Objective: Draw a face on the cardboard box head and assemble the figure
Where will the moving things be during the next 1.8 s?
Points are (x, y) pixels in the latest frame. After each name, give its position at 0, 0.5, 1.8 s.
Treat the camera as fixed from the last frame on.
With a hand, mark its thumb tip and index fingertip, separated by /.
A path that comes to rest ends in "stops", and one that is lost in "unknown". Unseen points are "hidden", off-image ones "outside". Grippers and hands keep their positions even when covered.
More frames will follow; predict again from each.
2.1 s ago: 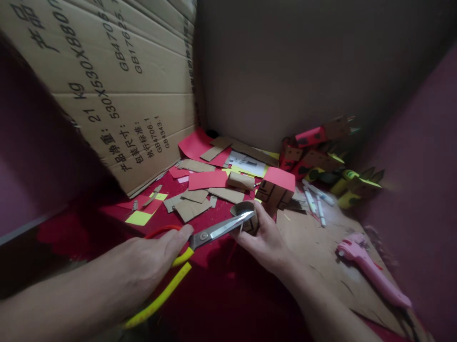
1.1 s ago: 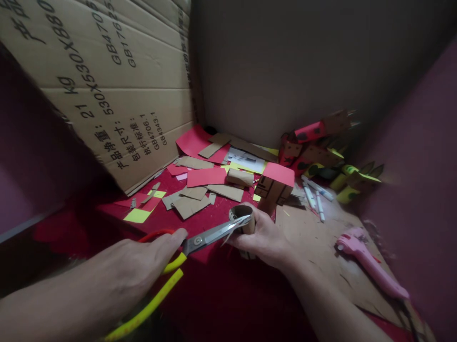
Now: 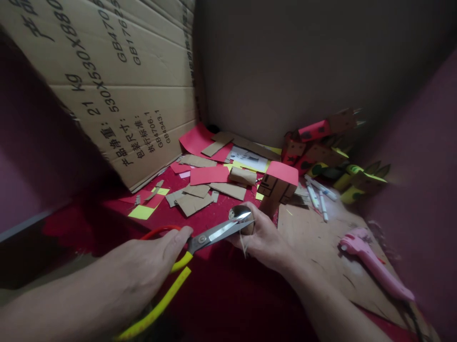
scissors with red and yellow handles: (193, 244) (191, 244) (184, 245)

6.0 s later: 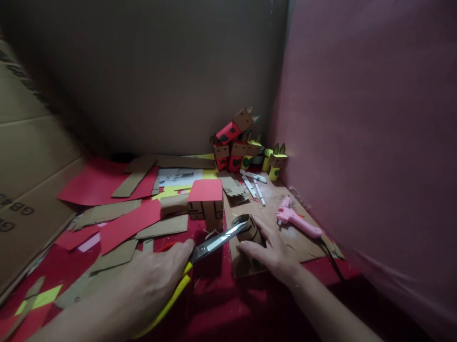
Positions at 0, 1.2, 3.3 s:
scissors with red and yellow handles: (194, 255) hidden (193, 265)
right hand: (239, 243)/(239, 232) (239, 252)/(239, 239) (234, 251)/(241, 239)

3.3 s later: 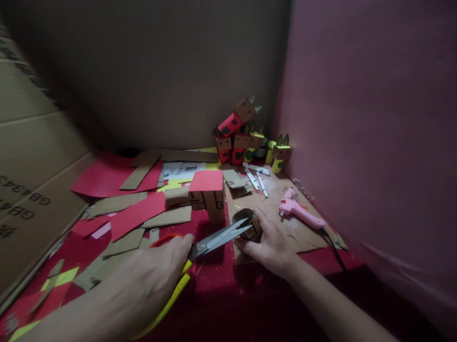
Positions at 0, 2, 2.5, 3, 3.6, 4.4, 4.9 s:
scissors with red and yellow handles: (194, 251) hidden hidden (157, 247) (153, 252) stops
short printed cardboard tube: (246, 229) (246, 227) (248, 243) (244, 252) (239, 258) (238, 267) (207, 268)
right hand: (235, 239)/(242, 228) (242, 239)/(244, 221) (246, 258)/(240, 227) (237, 264)/(234, 234) (232, 275)/(231, 242) (235, 304)/(226, 274) (224, 297)/(208, 256)

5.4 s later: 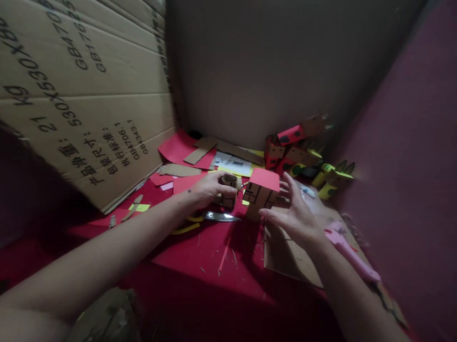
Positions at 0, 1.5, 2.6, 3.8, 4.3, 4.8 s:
short printed cardboard tube: (228, 190) (228, 194) (231, 197) (221, 199) stops
left hand: (240, 193)/(238, 184) (235, 206)/(239, 193) (228, 206)/(239, 188) (225, 188)/(239, 171) (228, 193)/(240, 176) (231, 195)/(245, 172)
right hand: (259, 209)/(282, 173) (255, 212)/(263, 191) (257, 212)/(263, 192) (257, 210)/(261, 205) (259, 209)/(263, 203) (260, 210)/(262, 209)

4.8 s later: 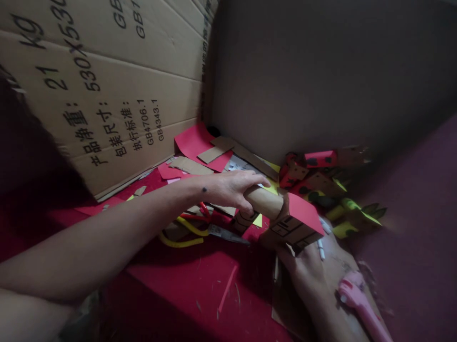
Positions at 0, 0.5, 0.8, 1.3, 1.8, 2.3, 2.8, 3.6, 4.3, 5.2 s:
long plain cardboard tube: (265, 201) (268, 203) (266, 202) (267, 201) (267, 204) (265, 203) (265, 199) (257, 185) (251, 175) (356, 247)
left hand: (250, 214)/(269, 190) (250, 211)/(272, 191) (249, 211)/(269, 194) (252, 213)/(267, 196) (254, 218)/(268, 199) (249, 209)/(270, 191) (257, 206)/(263, 186) (259, 175)/(259, 179) (257, 160)/(256, 178) (214, 235)/(216, 226)
right hand: (278, 240)/(279, 238) (279, 242)/(280, 237) (278, 241)/(277, 237) (277, 241)/(279, 233) (276, 240)/(277, 231) (278, 242)/(278, 237) (276, 242)/(275, 238) (275, 240)/(276, 236) (301, 245)/(324, 219) (327, 252)/(372, 244)

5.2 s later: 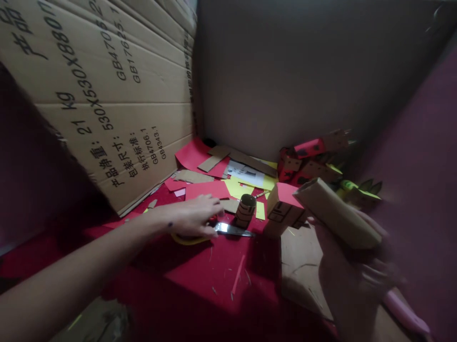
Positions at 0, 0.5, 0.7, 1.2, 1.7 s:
long plain cardboard tube: (337, 215) (340, 218) (337, 216) (317, 219) (326, 218)
left hand: (220, 230)/(221, 223) (223, 208)/(223, 210) (222, 201)/(219, 203) (221, 196)/(222, 193) (251, 225)/(248, 208)
right hand: (315, 224)/(349, 210) (319, 227)/(350, 214) (317, 227)/(346, 215) (307, 233)/(331, 216) (312, 230)/(337, 214)

